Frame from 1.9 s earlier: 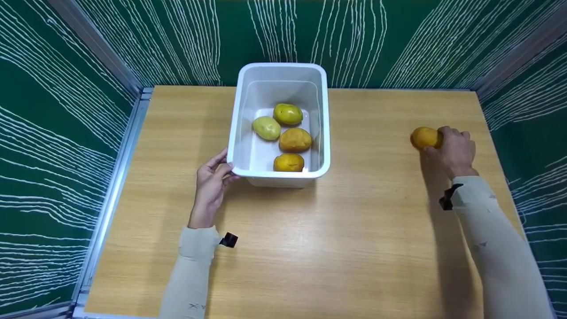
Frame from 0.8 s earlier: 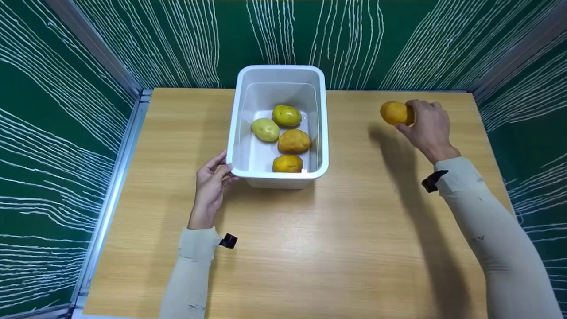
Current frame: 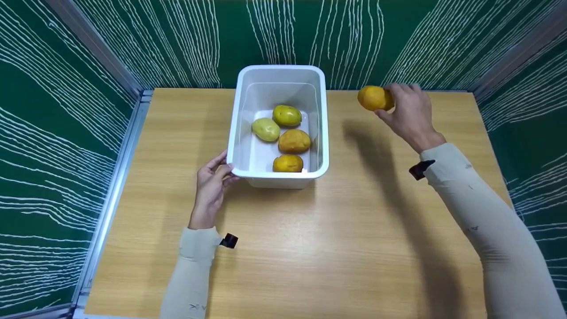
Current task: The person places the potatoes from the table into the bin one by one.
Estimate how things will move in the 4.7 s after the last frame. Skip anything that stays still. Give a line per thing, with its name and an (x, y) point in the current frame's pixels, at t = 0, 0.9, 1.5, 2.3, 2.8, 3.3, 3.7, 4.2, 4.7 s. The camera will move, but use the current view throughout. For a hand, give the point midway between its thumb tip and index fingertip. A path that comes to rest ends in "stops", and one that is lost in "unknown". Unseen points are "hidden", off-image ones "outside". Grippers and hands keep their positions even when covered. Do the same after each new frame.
orange-yellow oval potato: (376, 98) (351, 92) (327, 93) (303, 101) (295, 105) (288, 108) (284, 111) (279, 115) (273, 122)
right hand: (391, 98) (367, 92) (343, 93) (319, 100) (310, 103) (303, 106) (299, 110) (294, 113) (287, 120)

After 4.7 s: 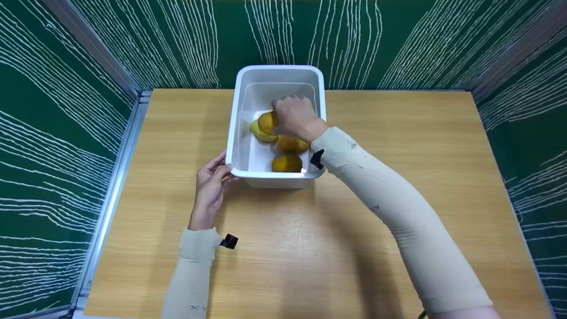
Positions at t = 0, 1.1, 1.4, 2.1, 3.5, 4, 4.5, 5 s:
orange-yellow oval potato: (272, 122) (263, 134) (263, 138) (262, 144) (267, 153) stops
right hand: (286, 120) (279, 132) (277, 134) (276, 141) (277, 141) (282, 134) (291, 126) (301, 122)

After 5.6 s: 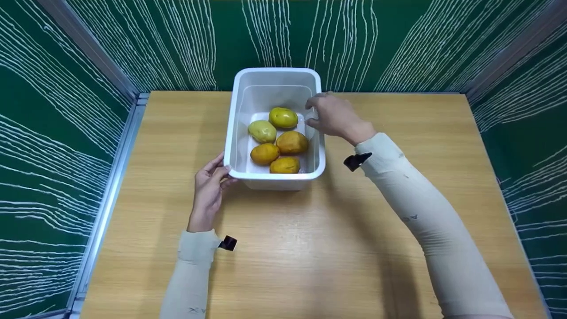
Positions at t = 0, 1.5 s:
right hand: (317, 114) (372, 126)

